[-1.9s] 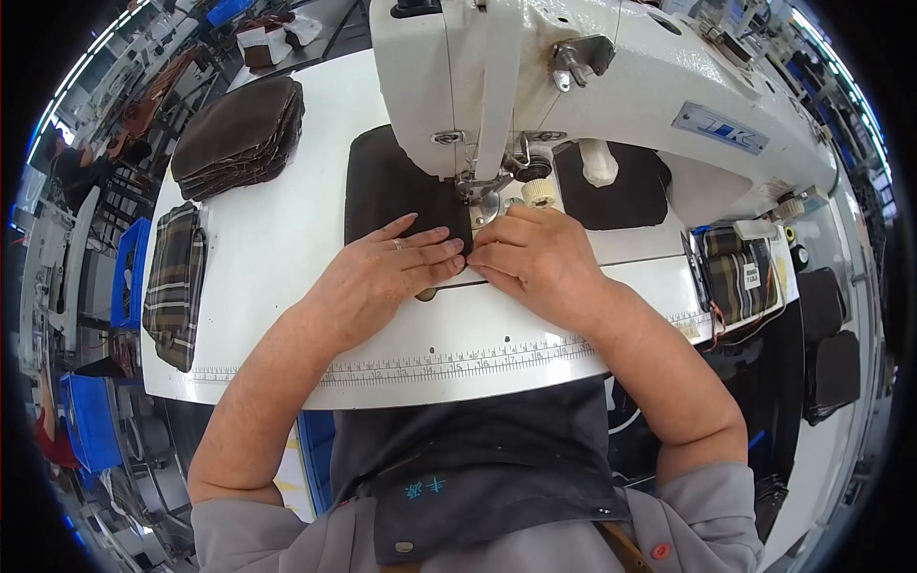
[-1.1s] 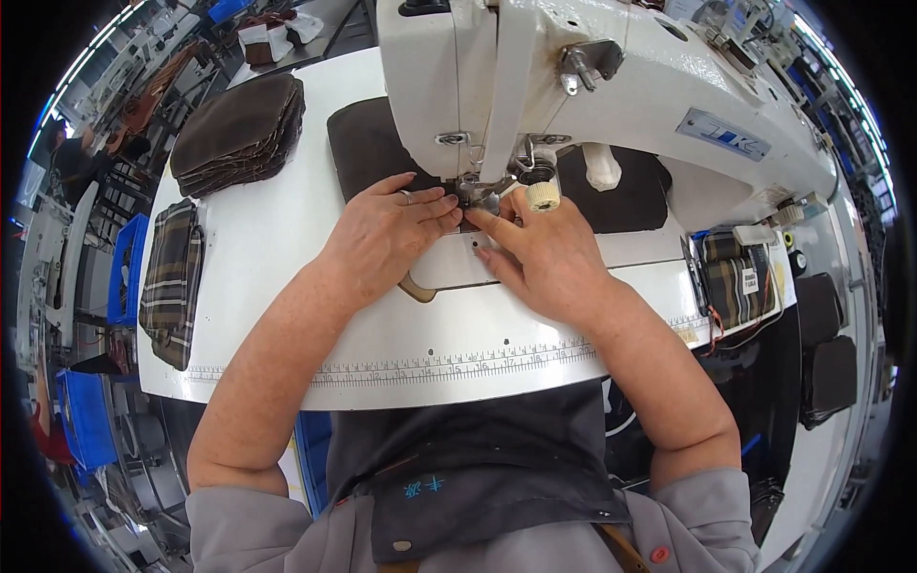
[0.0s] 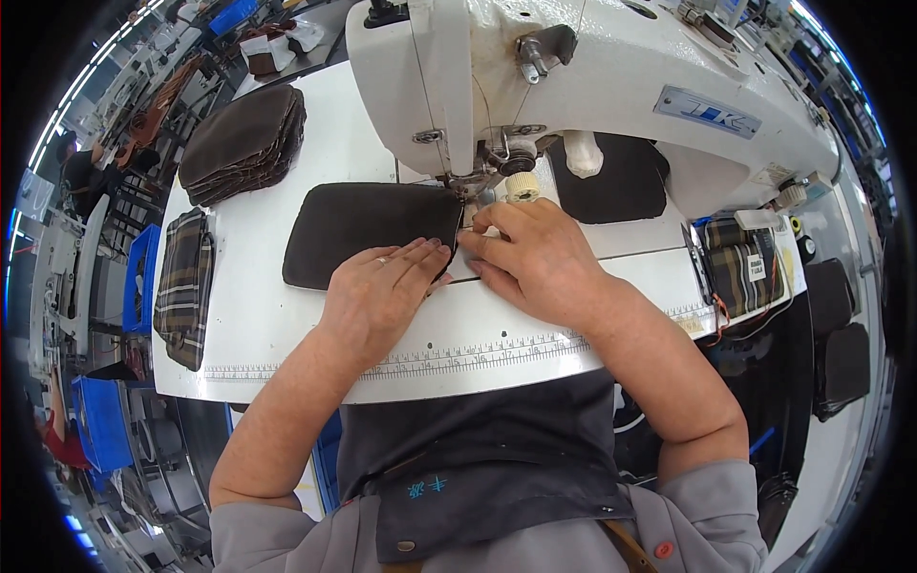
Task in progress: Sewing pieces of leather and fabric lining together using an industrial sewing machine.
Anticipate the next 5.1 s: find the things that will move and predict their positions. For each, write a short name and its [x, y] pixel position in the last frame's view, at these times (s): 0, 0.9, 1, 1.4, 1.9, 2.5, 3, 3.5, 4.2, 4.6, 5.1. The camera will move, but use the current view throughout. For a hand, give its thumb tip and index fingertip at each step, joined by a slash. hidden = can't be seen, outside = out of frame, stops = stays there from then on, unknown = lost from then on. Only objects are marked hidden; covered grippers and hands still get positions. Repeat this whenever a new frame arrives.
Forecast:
dark leather panel with lining: [371, 233] [369, 249] [369, 248] [376, 237] [374, 220] [373, 211] [367, 199] [396, 263] [406, 273] [444, 285] [330, 344]
left hand: [439, 278]/[440, 252] [446, 277]/[464, 233] [445, 272]/[465, 232] [442, 275]/[461, 251] [437, 271]/[463, 253] [437, 259]/[460, 240] [436, 230]/[457, 209] [461, 232]/[452, 198] [467, 254]/[448, 201] [461, 337]/[439, 249] [410, 390]/[401, 318]
right hand: [478, 263]/[470, 240] [484, 294]/[485, 278] [486, 292]/[489, 279] [488, 288]/[493, 280] [493, 274]/[498, 266] [491, 270]/[482, 250] [484, 261]/[479, 213] [488, 258]/[480, 214] [497, 255]/[484, 216] [496, 258]/[484, 221] [501, 264]/[488, 229]

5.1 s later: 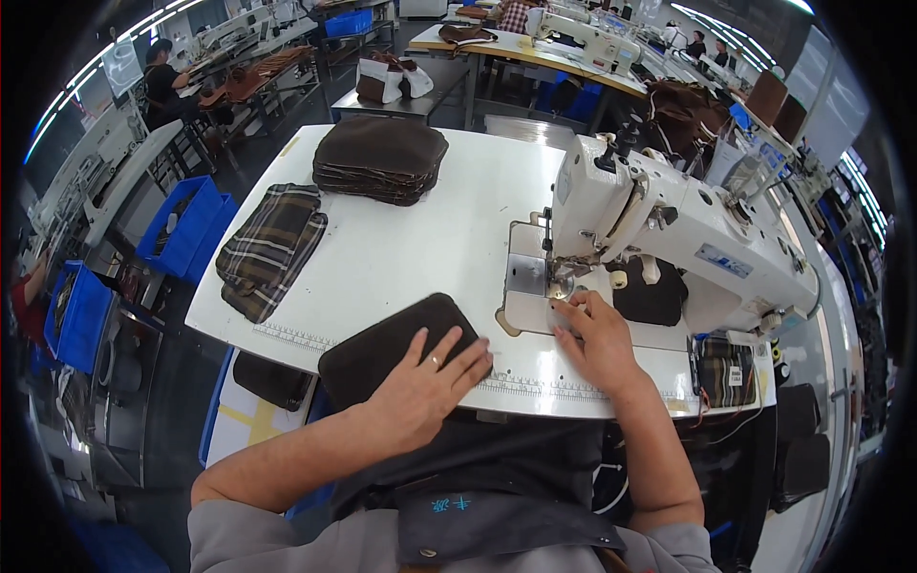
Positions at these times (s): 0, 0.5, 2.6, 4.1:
dark leather panel with lining: [398, 352] [381, 139] stops
plaid fabric lining piece: [268, 251] [268, 251] [268, 251] [412, 321]
left hand: [458, 411]/[476, 349] [340, 146]/[373, 121] [473, 452]/[483, 436] [472, 390]/[469, 349]
right hand: [558, 332]/[557, 304] [560, 333]/[559, 306] [585, 333]/[590, 333] [604, 347]/[606, 344]

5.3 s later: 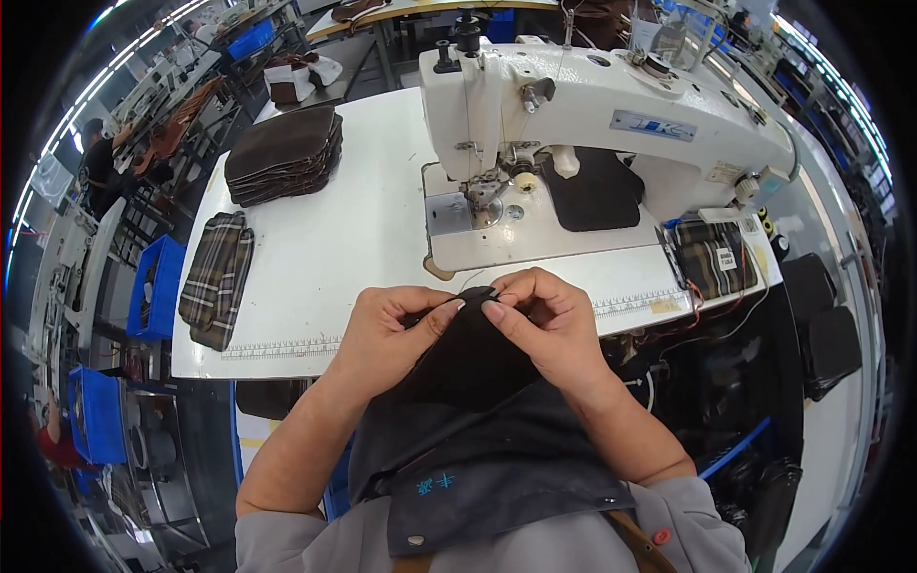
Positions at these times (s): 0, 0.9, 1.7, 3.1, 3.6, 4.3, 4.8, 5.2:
dark leather panel: [466, 358] [476, 356] [464, 345] [435, 285] [433, 276] [434, 269] stops
left hand: [456, 309]/[459, 306] [460, 320]/[458, 307] [450, 290]/[448, 286] [457, 210]/[448, 203] [431, 210]/[425, 199] [465, 341]/[476, 331] [465, 348]/[472, 334] [460, 338]/[464, 332]
right hand: [488, 311]/[499, 309] [484, 315]/[497, 312] [480, 304]/[495, 283] [487, 245]/[483, 240] [493, 249]/[486, 239] [501, 364]/[494, 344] [502, 361]/[500, 344] [494, 340]/[493, 318]

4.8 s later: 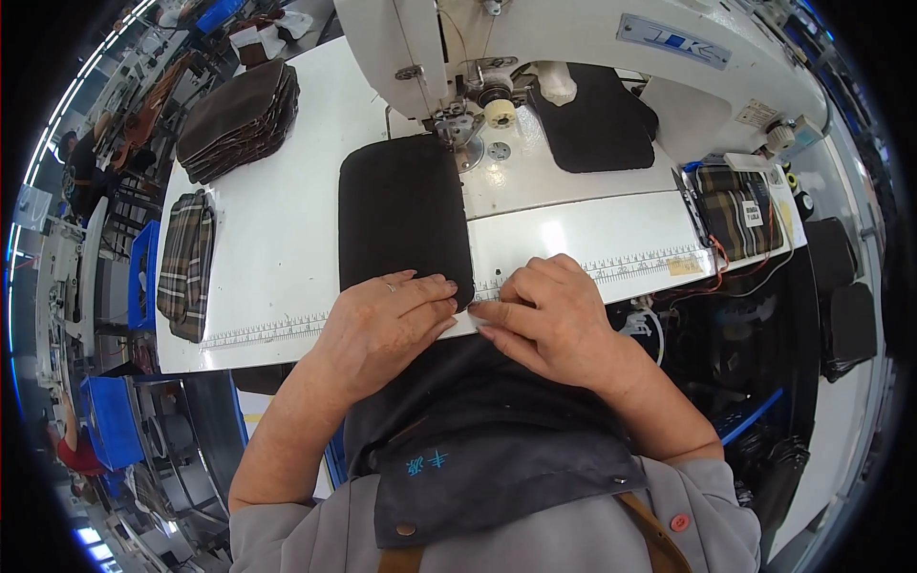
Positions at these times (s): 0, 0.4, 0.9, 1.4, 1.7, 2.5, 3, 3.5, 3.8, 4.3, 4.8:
dark leather panel: [404, 229] [404, 225] [405, 228] [400, 209] [394, 172] [359, 156] [359, 186] [370, 207] stops
left hand: [446, 318]/[452, 302] [441, 306]/[443, 300] [432, 315]/[451, 290] [427, 289]/[460, 281] [422, 246]/[455, 234] [419, 185]/[438, 160] [451, 206]/[441, 167] [448, 256]/[445, 183] [445, 243]/[461, 188] [438, 267]/[457, 222] [447, 249]/[452, 239]
right hand: [491, 331]/[486, 313] [480, 307]/[475, 284] [484, 302]/[485, 296] [495, 297]/[485, 279] [493, 246]/[482, 228] [480, 190]/[472, 164] [483, 187]/[474, 166] [476, 239]/[476, 220] [474, 281]/[467, 242] [480, 278]/[468, 249] [478, 259]/[479, 236]

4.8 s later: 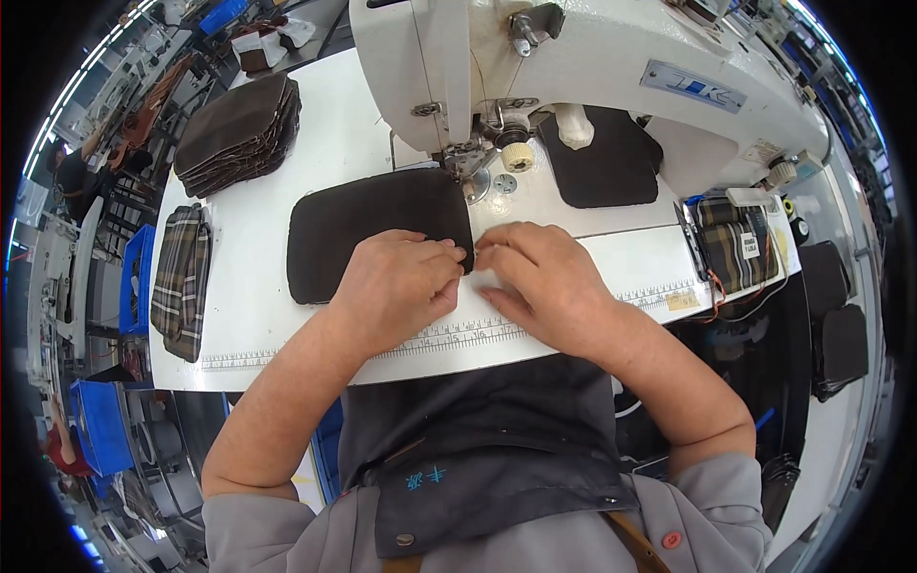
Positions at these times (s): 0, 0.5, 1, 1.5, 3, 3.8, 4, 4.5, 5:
dark leather panel: [375, 231] [371, 228] [362, 185] [351, 195] [407, 265] [406, 233] [405, 232] [407, 230] [401, 202]
left hand: [451, 280]/[456, 270] [419, 283]/[448, 260] [410, 232]/[452, 211] [410, 210]/[447, 182] [457, 286]/[461, 224] [457, 309]/[474, 270] [440, 294]/[466, 273] [449, 319]/[462, 300] [438, 282]/[459, 257]
right hand: [483, 293]/[485, 270] [485, 276]/[483, 269] [478, 243]/[475, 223] [471, 234]/[469, 196] [482, 301]/[479, 269] [496, 323]/[488, 299] [492, 322]/[483, 298] [497, 318]/[493, 299] [494, 272]/[491, 266]

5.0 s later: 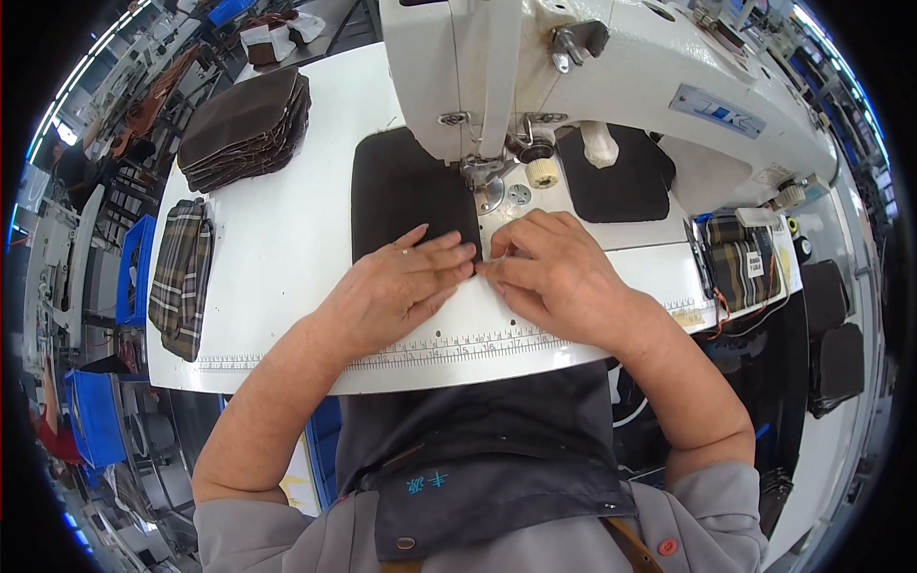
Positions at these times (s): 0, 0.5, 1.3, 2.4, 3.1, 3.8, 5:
dark leather panel: [411, 208] [391, 162] [368, 206] [380, 230] [380, 204] [378, 185] [407, 237]
left hand: [446, 291]/[468, 267] [437, 224]/[459, 203] [458, 248]/[463, 204] [440, 250]/[467, 216] [430, 255]/[463, 231] [436, 223]/[460, 202] [468, 224]/[459, 193]
right hand: [503, 284]/[501, 277] [493, 231]/[483, 211] [498, 225]/[490, 205] [488, 254]/[493, 242] [501, 259]/[488, 246] [491, 239]/[481, 206] [499, 236]/[489, 205]

